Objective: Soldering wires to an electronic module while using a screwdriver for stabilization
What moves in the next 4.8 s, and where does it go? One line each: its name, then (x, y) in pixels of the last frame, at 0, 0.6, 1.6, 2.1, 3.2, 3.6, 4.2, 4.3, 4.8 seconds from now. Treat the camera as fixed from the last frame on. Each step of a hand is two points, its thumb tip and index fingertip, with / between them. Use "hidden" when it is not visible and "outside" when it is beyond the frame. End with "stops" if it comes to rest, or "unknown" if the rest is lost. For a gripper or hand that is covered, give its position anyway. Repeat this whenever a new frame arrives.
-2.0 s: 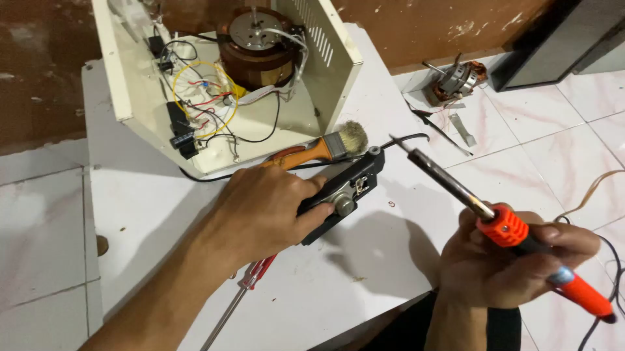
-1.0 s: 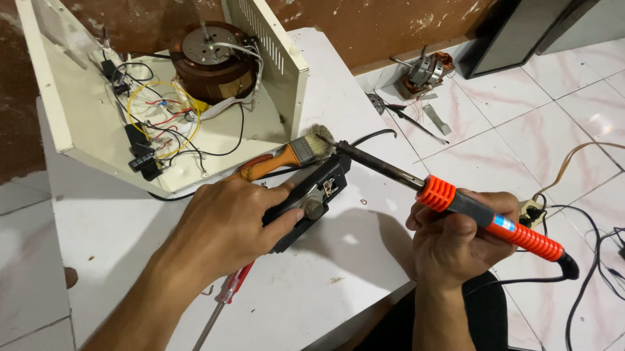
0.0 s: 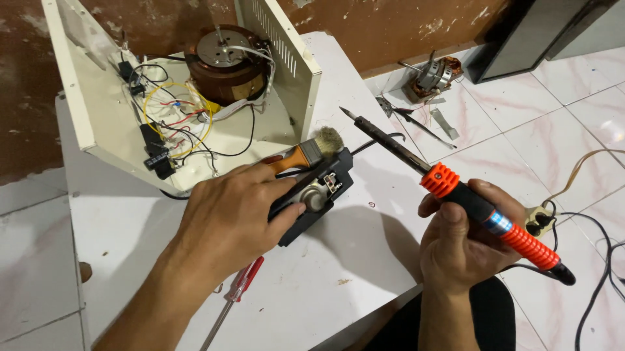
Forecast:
orange and black soldering iron: (444, 184) (375, 231) (379, 236) (381, 245) (428, 213) (430, 217) (429, 214) (428, 216) (423, 227)
black electronic module with round metal part: (311, 196) (296, 196) (296, 196) (296, 196) (305, 194) (306, 193) (307, 192) stops
left hand: (299, 205)/(295, 188) (362, 220)/(370, 197) (359, 236)/(362, 222) (354, 230)/(364, 219) (318, 219)/(294, 188) (318, 217)/(293, 188) (320, 215)/(292, 196) (320, 214)/(293, 196) (321, 215)/(305, 168)
right hand: (455, 209)/(479, 189) (370, 244)/(391, 220) (372, 263)/(401, 223) (368, 258)/(396, 231) (469, 209)/(469, 214) (474, 212)/(475, 221) (471, 209)/(473, 216) (467, 212)/(465, 218) (467, 218)/(464, 234)

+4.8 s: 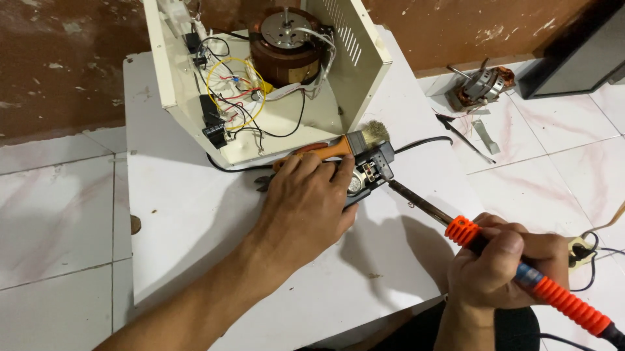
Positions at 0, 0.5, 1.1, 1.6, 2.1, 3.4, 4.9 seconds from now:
orange and black soldering iron: (466, 234) (457, 235) (453, 241) (451, 242) (453, 240) (458, 242) (452, 243)
right hand: (519, 231)/(510, 248) (504, 233)/(499, 254) (492, 236)/(482, 256) (490, 241)/(482, 265) (494, 238)/(481, 251) (500, 243)/(489, 258) (494, 245)/(483, 262)

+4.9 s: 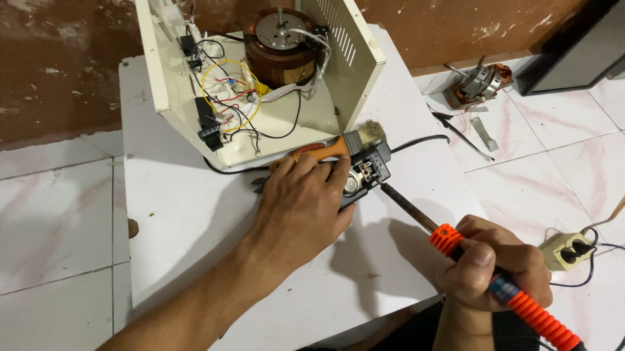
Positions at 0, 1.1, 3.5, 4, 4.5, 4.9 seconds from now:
orange and black soldering iron: (449, 242) (448, 236) (451, 179) (460, 150) (430, 119) (438, 134)
black electronic module with round metal part: (350, 182) hidden (328, 172) stops
left hand: (353, 206)/(346, 157) (361, 208)/(338, 174) unknown
right hand: (491, 244)/(480, 261) (489, 240)/(485, 262) (420, 213)/(431, 188) (429, 188)/(444, 156) (405, 167)/(414, 136) (412, 181)/(422, 149)

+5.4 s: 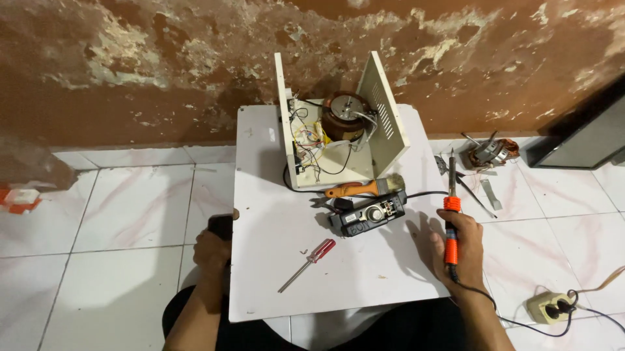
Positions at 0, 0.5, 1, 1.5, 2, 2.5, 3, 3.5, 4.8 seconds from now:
orange and black soldering iron: (452, 207) (454, 207) (455, 207) (457, 212) (450, 246) (440, 260) (431, 268) (427, 268) (421, 270)
black electronic module with round metal part: (370, 214) (370, 214) (370, 214) (370, 214) (370, 214) (370, 215) (359, 227) stops
left hand: (238, 238)/(206, 236) (238, 234)/(212, 236) (223, 222)/(209, 232) (205, 230)/(201, 226) (289, 284)/(288, 290) (381, 242)/(369, 206) (359, 245)/(358, 216) stops
right hand: (433, 234)/(440, 216) (435, 233)/(445, 216) (436, 232)/(447, 215) (444, 228)/(450, 218) (458, 273)/(453, 249) (454, 275)/(435, 270) (448, 282)/(441, 273) (440, 282)/(437, 276) (432, 289)/(427, 284)

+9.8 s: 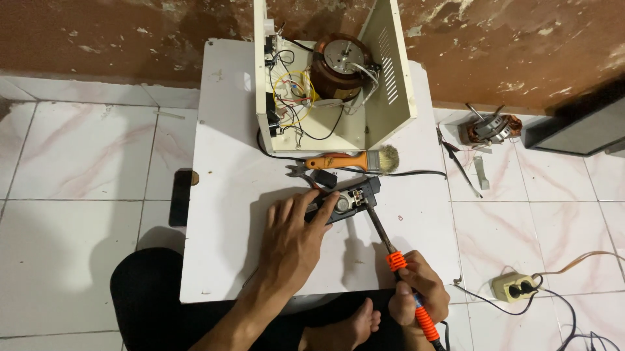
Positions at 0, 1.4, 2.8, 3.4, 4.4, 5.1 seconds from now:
right hand: (406, 285)/(405, 277) (387, 284)/(386, 281) (409, 280)/(406, 271) (404, 279)/(402, 274) (405, 282)/(401, 276) (406, 281)/(406, 270)

